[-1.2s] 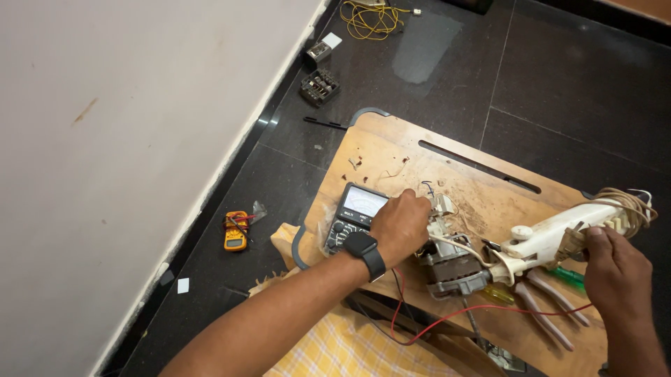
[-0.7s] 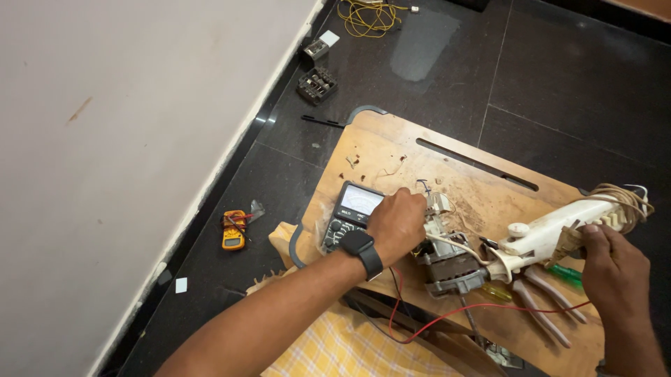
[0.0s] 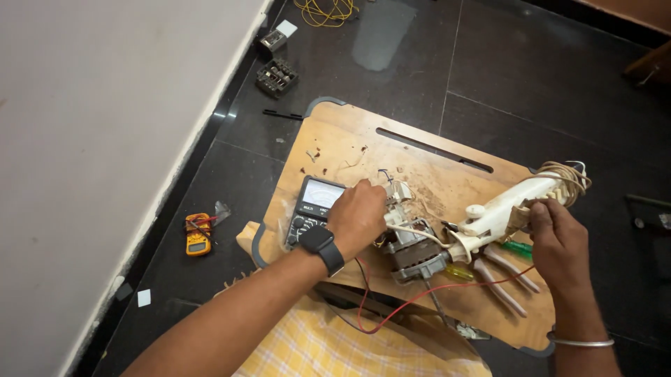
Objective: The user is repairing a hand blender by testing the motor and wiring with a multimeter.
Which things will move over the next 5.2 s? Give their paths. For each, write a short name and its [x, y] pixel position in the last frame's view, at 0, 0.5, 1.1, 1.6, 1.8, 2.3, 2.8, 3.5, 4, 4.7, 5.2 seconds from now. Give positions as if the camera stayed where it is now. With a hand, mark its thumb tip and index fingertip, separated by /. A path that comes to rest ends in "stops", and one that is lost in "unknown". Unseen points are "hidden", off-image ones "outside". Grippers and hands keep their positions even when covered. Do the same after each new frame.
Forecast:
black multimeter probe: hidden hidden hidden hidden hidden hidden hidden hidden hidden [436, 150] [404, 268]
red multimeter test lead: [430, 291] [427, 291] [428, 289] [427, 291] [428, 292] [430, 290] [432, 289] [427, 288] [442, 293] [453, 286] [459, 288]
beige power plug: [521, 217] [520, 217] [517, 217] [519, 217] [518, 218] [516, 220] [517, 221] [512, 216] [578, 226] [635, 237] [640, 233]
left hand: [377, 211]/[374, 209] [376, 209]/[376, 205] [376, 204]/[378, 202] [378, 205]/[378, 204] [378, 203]/[376, 201] [378, 206]/[379, 205] [380, 203]/[380, 204] [377, 205]/[381, 203] [384, 201]/[380, 193] [428, 161]/[437, 164] [407, 277]/[399, 257]
right hand: [537, 205]/[527, 205] [537, 201]/[526, 205] [536, 203]/[524, 207] [534, 205]/[525, 205] [534, 205]/[524, 205] [533, 207]/[524, 208] [534, 207]/[523, 208] [528, 203]/[519, 203] [595, 215]/[575, 226] [665, 237]/[641, 238] outside/[652, 234]

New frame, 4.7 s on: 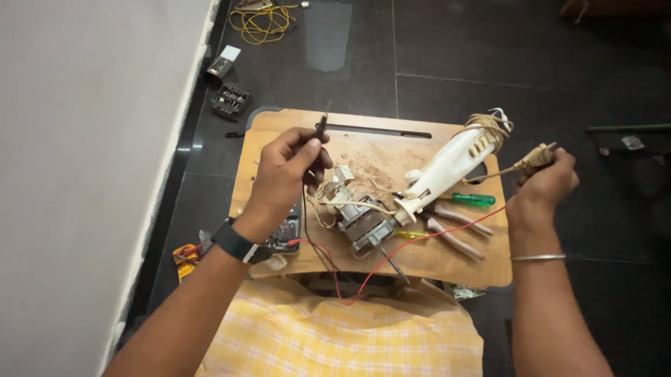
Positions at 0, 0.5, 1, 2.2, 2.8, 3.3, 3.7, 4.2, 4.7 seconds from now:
black multimeter probe: [320, 131] [333, 239] [344, 268] [436, 195] [456, 150] [461, 155] [465, 157] [459, 168] [312, 197]
red multimeter test lead: [404, 246] [406, 247] [405, 249] [457, 240] [467, 235] [468, 241] [469, 242] [462, 246] [400, 259]
beige power plug: [538, 158] [536, 153] [529, 151] [464, 171] [487, 147] [487, 153] [490, 151] [487, 155] [485, 155]
left hand: [315, 141]/[326, 142] [336, 245]/[328, 231] [344, 275]/[336, 277] [458, 205]/[442, 193] [474, 156]/[470, 159] [471, 162]/[464, 169] [473, 165]/[469, 166] [485, 177]/[461, 166] [312, 196]/[305, 194]
right hand: [561, 150]/[541, 158] [561, 144]/[544, 151] [551, 141]/[540, 151] [473, 154]/[465, 165] [490, 145]/[501, 139] [482, 147]/[491, 154] [482, 146]/[488, 154] [488, 149]/[486, 147] [488, 150]/[491, 146]

